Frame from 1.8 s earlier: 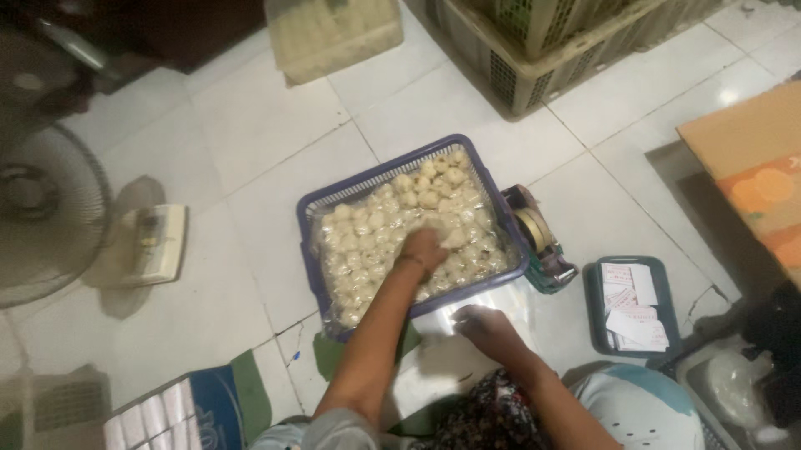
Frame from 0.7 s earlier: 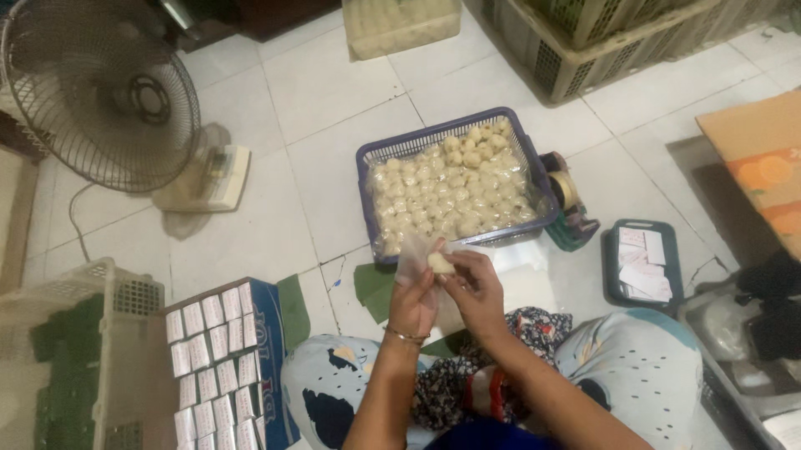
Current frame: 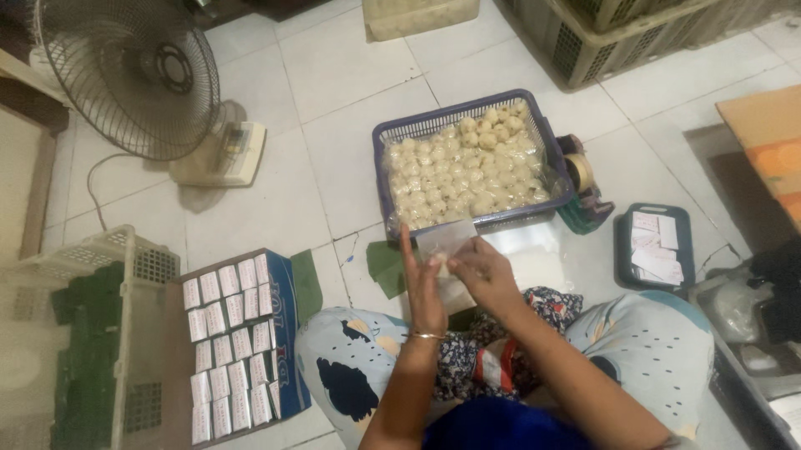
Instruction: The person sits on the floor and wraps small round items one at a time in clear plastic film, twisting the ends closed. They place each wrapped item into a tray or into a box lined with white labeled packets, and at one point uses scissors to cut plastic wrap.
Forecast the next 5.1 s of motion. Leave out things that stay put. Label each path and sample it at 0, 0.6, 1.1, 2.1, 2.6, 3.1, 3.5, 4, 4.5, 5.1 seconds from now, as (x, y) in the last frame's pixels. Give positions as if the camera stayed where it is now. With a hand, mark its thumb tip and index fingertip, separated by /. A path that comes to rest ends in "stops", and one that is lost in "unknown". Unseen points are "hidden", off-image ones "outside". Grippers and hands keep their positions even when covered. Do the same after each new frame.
small pale round food ball: (439, 259) (450, 267) (477, 282) (524, 267) (441, 282) hidden hidden hidden hidden hidden
translucent plastic wrapping sheet: (444, 247) (454, 255) (468, 279) (519, 265) (445, 282) hidden hidden hidden hidden hidden
green banana leaf wrapper: (387, 267) (387, 267) (387, 267) (416, 264) (417, 293) (455, 264) (460, 251) (462, 271) (477, 278) (512, 239)
left hand: (436, 254)/(402, 227) (461, 270)/(457, 239) (466, 268)/(461, 258) (399, 274)/(394, 267) (405, 264)/(437, 258) (447, 271)/(442, 259) (450, 277)/(442, 247) (456, 274)/(438, 257) (452, 268)/(457, 271) (485, 251)/(468, 242)
right hand: (447, 266)/(449, 266) (455, 281)/(461, 255) (473, 290)/(480, 260) (510, 269)/(514, 258) (449, 283)/(450, 268) (458, 285)/(452, 271) (461, 284)/(464, 252) (470, 279)/(475, 262) (478, 282)/(492, 274) (503, 246)/(519, 236)

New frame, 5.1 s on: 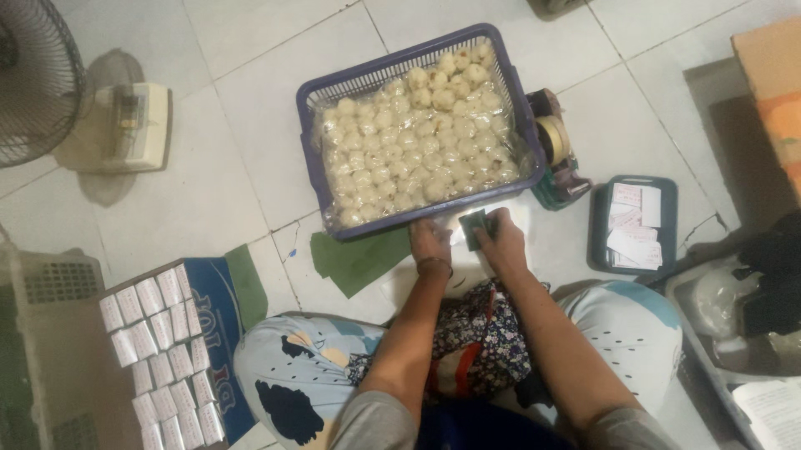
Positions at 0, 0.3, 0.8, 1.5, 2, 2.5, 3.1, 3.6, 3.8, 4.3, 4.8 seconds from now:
green banana leaf wrapper: (474, 229) (475, 228) (470, 233) (471, 230) (467, 232) (482, 229) (423, 286) (414, 292) (407, 299) (412, 296) (407, 305)
clear glossy plastic film: (458, 230) (450, 229) (443, 230) (452, 226) (443, 227) (422, 234) (427, 283) (416, 285) (408, 295) (413, 292) (409, 300)
left hand: (452, 224)/(432, 216) (433, 215)/(428, 216) (430, 219)/(412, 219) (443, 229)/(435, 210) (449, 216)/(423, 215) (390, 238)/(380, 239) (414, 287)/(406, 261) (426, 281)/(414, 257) (416, 285)/(408, 268) (418, 284)/(412, 260) (413, 291)/(407, 265)
right hand: (470, 222)/(487, 210) (467, 225)/(481, 202) (465, 228)/(476, 200) (462, 222)/(477, 195) (459, 226)/(466, 203) (476, 219)/(487, 211) (444, 281)/(450, 266) (434, 289)/(432, 282) (509, 255)/(508, 251) (612, 237)/(621, 226) (610, 236)/(621, 227)

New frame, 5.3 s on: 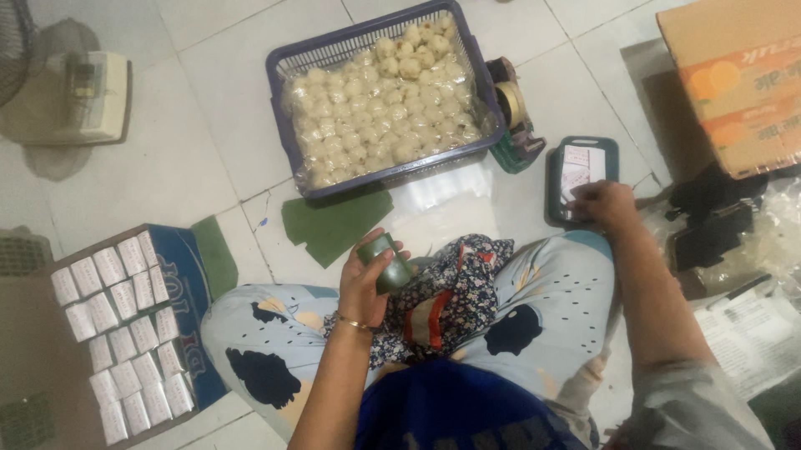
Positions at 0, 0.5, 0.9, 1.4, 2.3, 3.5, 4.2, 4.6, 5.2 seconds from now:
green banana leaf wrapper: (383, 264) (384, 262) (360, 273) (354, 274) (380, 262) (405, 245) (417, 241) (417, 245) (404, 240)
white label with red print: (578, 196) (498, 212) (384, 249) (366, 259) hidden hidden hidden hidden (400, 230)
left hand: (390, 252)/(382, 231) (394, 252)/(376, 227) (381, 257)/(361, 225) (377, 250)/(357, 220) (388, 246)/(389, 235) (399, 250)/(394, 243) (401, 247)/(397, 242) (400, 248)/(397, 242) (417, 258)/(414, 252)
right hand: (565, 202)/(571, 191) (507, 213)/(500, 210) (404, 239)/(401, 226) (394, 243)/(392, 232) (415, 256)/(394, 227) (556, 129)/(554, 128) (534, 137)/(528, 139) (536, 151)/(535, 150) (488, 196)/(485, 198)

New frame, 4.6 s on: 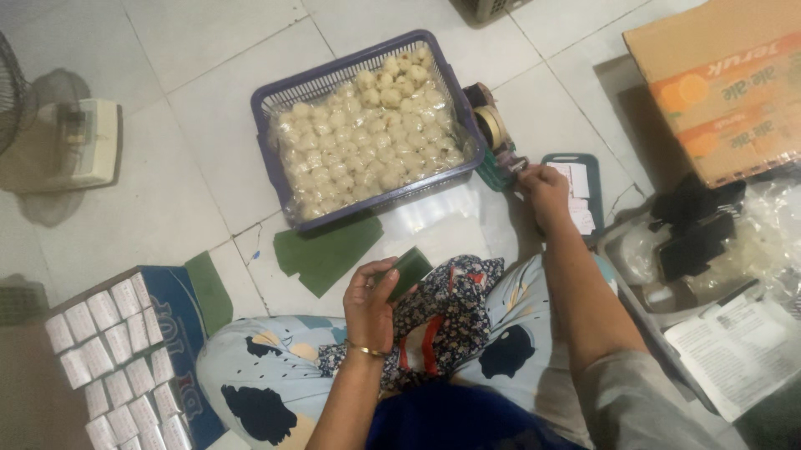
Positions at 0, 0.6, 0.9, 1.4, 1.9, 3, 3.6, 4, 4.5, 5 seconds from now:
green banana leaf wrapper: (405, 273) (389, 272) (391, 280) (390, 299) (159, 355) (181, 316) (154, 326) stops
white label with red print: hidden (385, 262) (385, 272) (386, 292) (158, 353) (180, 315) (154, 326) stops
translucent plastic wrapping sheet: hidden hidden hidden hidden (317, 302) (317, 302) (317, 302) (358, 274) (381, 253) (365, 254)
left hand: (392, 273)/(389, 267) (408, 284)/(405, 277) (404, 283)/(402, 275) (410, 305)/(392, 272) (220, 331)/(192, 340) (206, 296)/(168, 292) (340, 259)/(338, 258) (404, 261)/(394, 258) (381, 253)/(373, 243) (384, 259)/(371, 252)
right hand: (520, 167)/(519, 167) (475, 216)/(473, 217) (416, 267)/(428, 271) (430, 287)/(415, 251) (389, 263)/(380, 213) (408, 271)/(405, 245) (467, 217)/(466, 204) (438, 253)/(437, 241) (436, 248)/(427, 237) (426, 239)/(425, 210)

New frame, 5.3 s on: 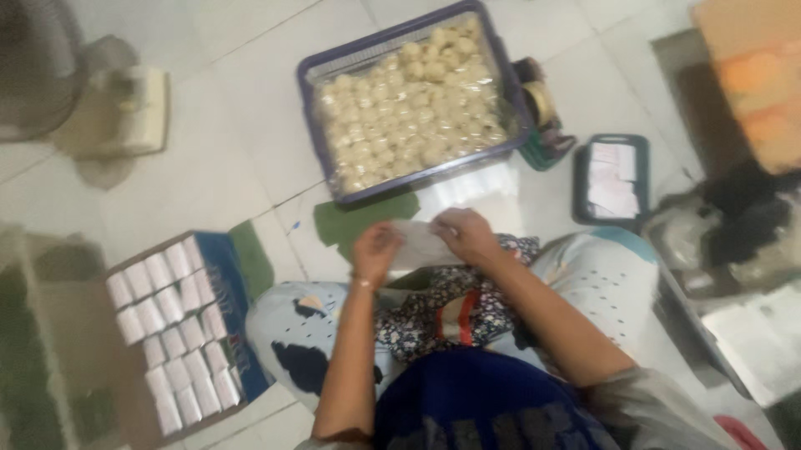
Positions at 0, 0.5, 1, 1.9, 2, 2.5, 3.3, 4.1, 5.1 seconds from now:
translucent plastic wrapping sheet: (419, 245) (433, 244) (391, 255) (381, 250) (386, 248) (389, 246) (418, 256) (410, 282) (403, 298)
printed white paper booklet: (757, 340) (757, 340) (757, 340) (749, 319) (732, 322) (728, 312) (729, 353) (747, 358) (747, 358)
left hand: (404, 237)/(396, 224) (382, 233)/(390, 225) (372, 256)/(375, 252) (352, 249)/(359, 253) (354, 249)/(361, 252) (355, 243)/(361, 249) (381, 252)/(380, 256) (395, 244)/(402, 239) (399, 268)/(400, 259)
right hand: (431, 228)/(433, 223) (406, 217)/(405, 214) (682, 248)/(698, 247) (779, 297)/outside (754, 301)/(780, 302) (784, 300)/(788, 293) (779, 321)/(770, 312) outside/(759, 427) (529, 314)/(484, 337)

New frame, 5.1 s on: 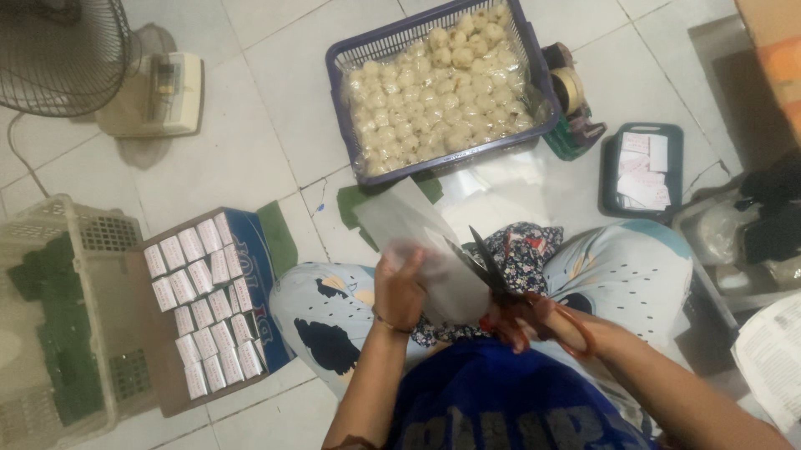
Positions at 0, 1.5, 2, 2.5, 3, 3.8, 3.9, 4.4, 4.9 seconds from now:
translucent plastic wrapping sheet: (422, 250) (432, 284) (423, 286) (432, 285) (464, 290) (419, 252) (421, 252) (449, 258) (448, 236)
orange-handled scissors: (516, 297) (504, 315) (496, 305) (494, 299) (510, 300) outside outside outside outside
left hand: (417, 251)/(418, 243) (440, 290)/(444, 282) (406, 284)/(426, 289) (445, 315)/(445, 297) (458, 292)/(462, 285) (412, 246)/(405, 241) (416, 242)/(412, 240) (440, 240)/(436, 236) (424, 223)/(427, 216)
right hand: (546, 301)/(500, 325) (557, 339)/(493, 345) (562, 325)/(478, 334) (538, 312)/(480, 299) (552, 289)/(501, 281) outside/(792, 281) outside (623, 214)/(625, 207) (488, 214)/(483, 196)

